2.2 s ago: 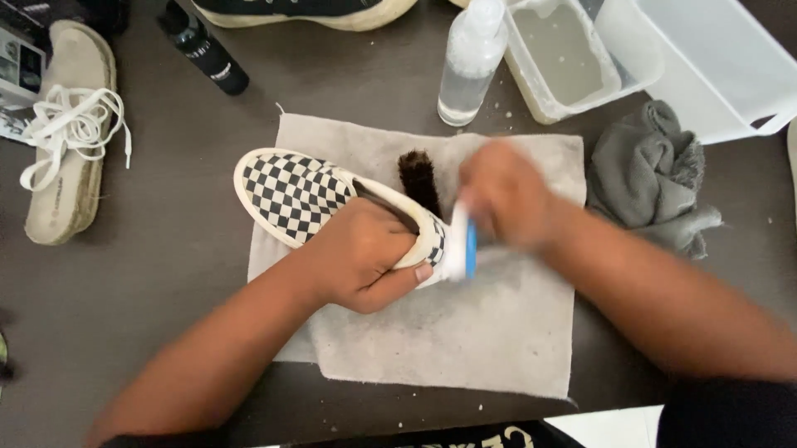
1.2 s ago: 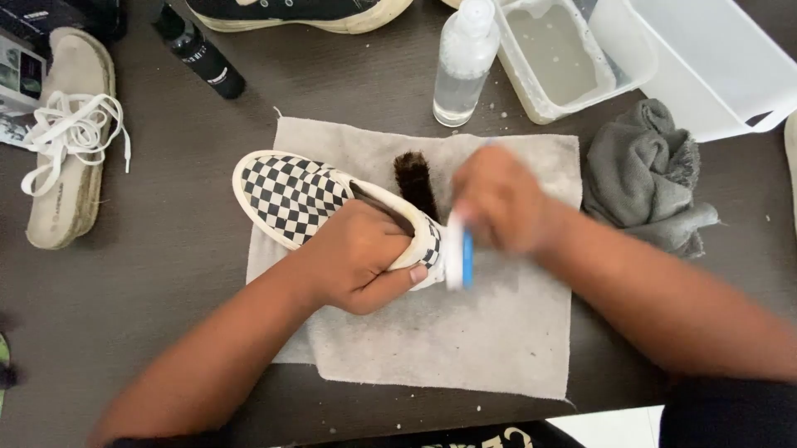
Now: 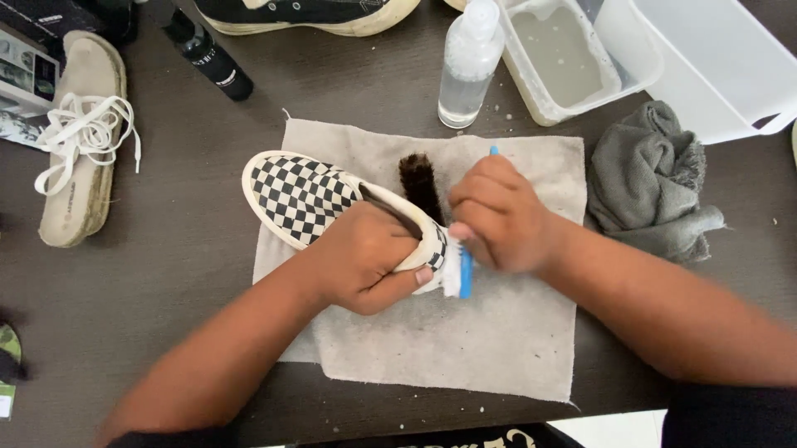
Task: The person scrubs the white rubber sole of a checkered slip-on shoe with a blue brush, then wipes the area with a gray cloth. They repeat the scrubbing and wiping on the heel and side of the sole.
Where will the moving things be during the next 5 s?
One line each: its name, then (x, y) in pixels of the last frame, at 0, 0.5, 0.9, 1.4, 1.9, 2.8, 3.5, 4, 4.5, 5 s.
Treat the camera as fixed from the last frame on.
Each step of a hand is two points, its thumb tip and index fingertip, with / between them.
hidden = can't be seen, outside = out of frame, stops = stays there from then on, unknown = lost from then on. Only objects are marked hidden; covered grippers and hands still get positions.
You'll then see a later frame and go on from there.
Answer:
checkered slip-on shoe: (341, 213) (341, 211) (343, 211) (344, 211) (344, 212) (343, 207) (344, 209) (343, 208) (342, 211) (337, 230)
blue and red scrub brush: (466, 246) (466, 248) (478, 201) (479, 210) (478, 214) (477, 215) (472, 239) (475, 225) (501, 173) (519, 225)
left hand: (436, 262)/(393, 276) (435, 263)/(393, 276) (437, 262)/(393, 276) (437, 258)/(393, 274) (434, 255)/(392, 274) (432, 255)/(392, 273) (436, 257)/(395, 273) (435, 258)/(396, 273) (428, 250)/(388, 271) (419, 257)/(376, 280)
right hand: (466, 220)/(471, 224) (464, 225)/(462, 220) (470, 187)/(479, 191) (467, 186)/(476, 189) (464, 189)/(477, 191) (463, 211)/(475, 207) (458, 228)/(470, 220) (466, 220)/(476, 212) (513, 118)/(523, 144) (524, 231)/(532, 235)

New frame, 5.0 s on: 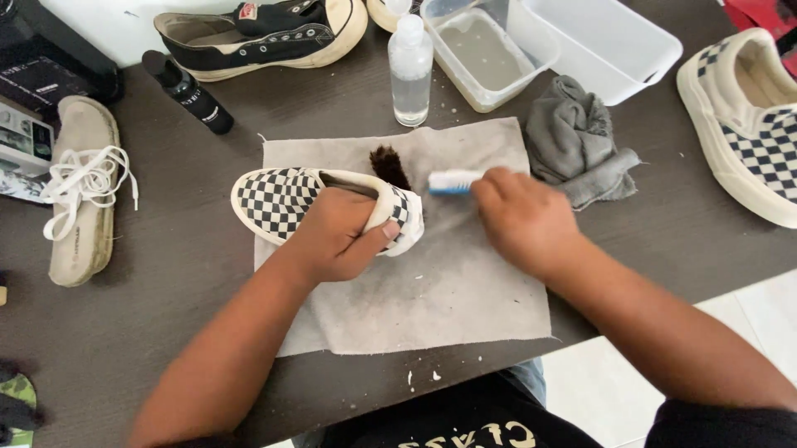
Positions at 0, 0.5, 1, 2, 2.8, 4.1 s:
blue and red scrub brush: (471, 184) (478, 208) stops
dark gray cloth: (575, 141) (566, 132) (474, 138) (426, 205) (436, 234) (427, 241)
left hand: (394, 216)/(363, 245) (382, 231)/(350, 251) (380, 239)/(352, 253) (386, 228)/(360, 246) (392, 224)/(363, 240) (399, 210)/(375, 229)
right hand: (479, 195)/(487, 198) (549, 152)/(600, 100) (496, 166)/(487, 104) (446, 248)/(423, 197) (431, 277)/(398, 253) (416, 294)/(384, 264)

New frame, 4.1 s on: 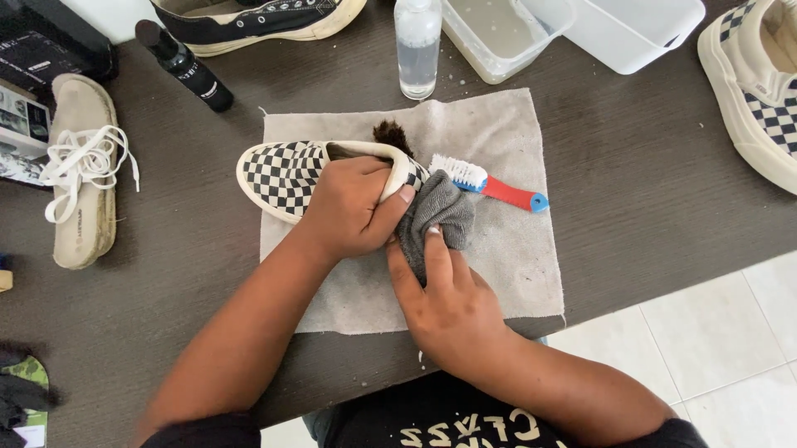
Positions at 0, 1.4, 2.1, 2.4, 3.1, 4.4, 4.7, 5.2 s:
checkered slip-on shoe: (331, 178) (336, 175) (338, 181) (335, 176) (338, 176) (317, 199) (310, 201) (381, 207)
blue and red scrub brush: (488, 185) (488, 185) (488, 185) (488, 185) (488, 185) (468, 177) (470, 160) (515, 131)
dark gray cloth: (436, 218) (419, 261) (574, 126) (557, 132) (571, 123) stops
left hand: (408, 185)/(383, 206) (399, 176)/(372, 204) (410, 195)/(375, 216) (410, 198)/(376, 216) (406, 185)/(370, 212) (314, 212)/(307, 225) (310, 105)/(337, 183) (442, 143)/(410, 175)
right hand: (426, 272)/(392, 242) (450, 301)/(421, 280) (611, 128)/(601, 80) (589, 124)/(571, 95) (630, 67)/(619, 52) (486, 193)/(489, 172) (491, 186)/(489, 152) (524, 145)/(533, 117)

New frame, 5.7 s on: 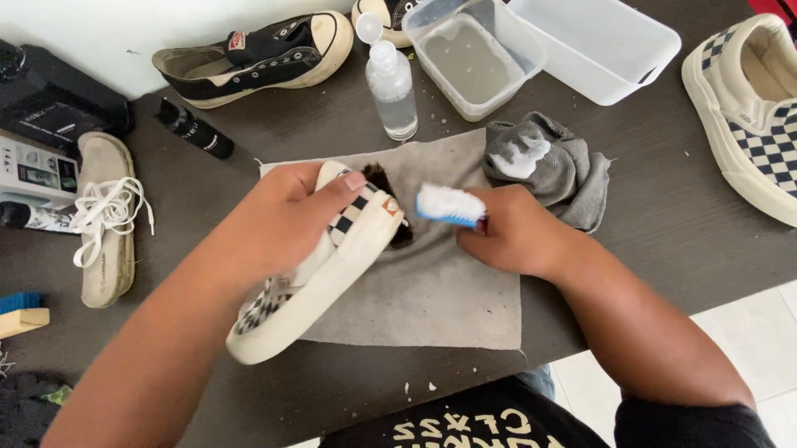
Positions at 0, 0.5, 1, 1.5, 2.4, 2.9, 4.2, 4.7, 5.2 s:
checkered slip-on shoe: (318, 268) (294, 308) (183, 299) (303, 298) (339, 313) (344, 311) (346, 315) stops
blue and red scrub brush: (466, 212) (476, 200) (373, 367) (452, 217) (430, 216) (415, 269) (425, 250) (428, 237) (426, 266)
left hand: (355, 183)/(341, 227) (284, 212)/(294, 240) (122, 193)/(121, 185) (308, 194)/(325, 216) (377, 296)/(379, 256) (373, 277)/(383, 255) (377, 284)/(390, 261) stops
right hand: (467, 224)/(468, 218) (469, 229)/(477, 205) (387, 358)/(359, 356) (420, 253)/(414, 231) (436, 275)/(413, 210) (403, 223)/(410, 234) (412, 211)/(422, 224) (413, 218)/(417, 227) (413, 233)/(414, 239)

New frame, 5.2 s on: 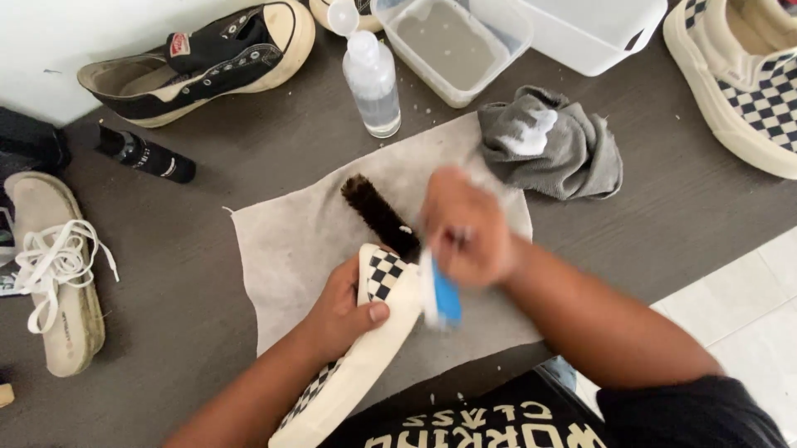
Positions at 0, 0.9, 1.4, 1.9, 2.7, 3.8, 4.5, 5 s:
blue and red scrub brush: (442, 280) (444, 253) (441, 264) (437, 319) (428, 322) (432, 312) (442, 254) (442, 298)
right hand: (427, 249)/(425, 254) (432, 239)/(431, 241) (429, 243)/(426, 246) (413, 276)/(419, 276) (416, 273)/(411, 274) (432, 269)/(426, 265) (429, 239)/(429, 241) (424, 271)/(422, 267)

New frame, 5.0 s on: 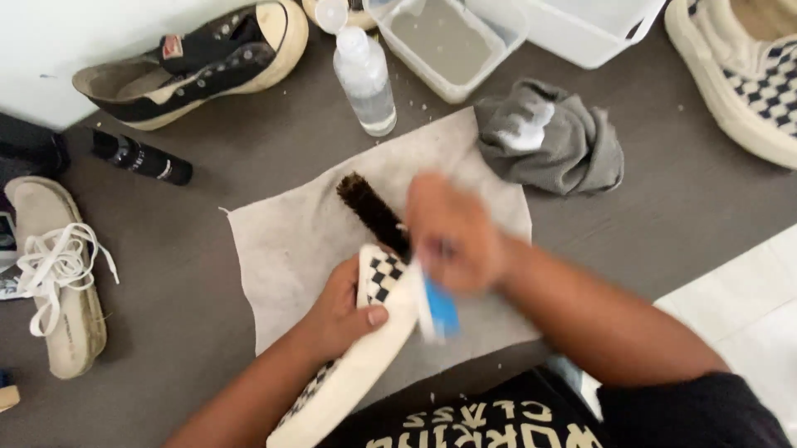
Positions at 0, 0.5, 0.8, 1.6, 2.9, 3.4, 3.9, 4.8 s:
blue and red scrub brush: (437, 292) (430, 322) (438, 279) (408, 309) (425, 244) (422, 243) (425, 277) (423, 230)
left hand: (389, 302)/(396, 278) (387, 304)/(397, 274) (385, 303)/(394, 274) (395, 306)/(397, 275) (371, 301)/(387, 265) (377, 294)/(384, 262) (377, 290)/(382, 261) (381, 288)/(383, 263)
right hand: (418, 265)/(417, 261) (413, 270)/(410, 270) (417, 240)/(420, 243) (397, 249)/(405, 260) (426, 210)/(427, 221) (422, 213)/(426, 228) (423, 220)/(432, 240) (419, 209)/(428, 222)

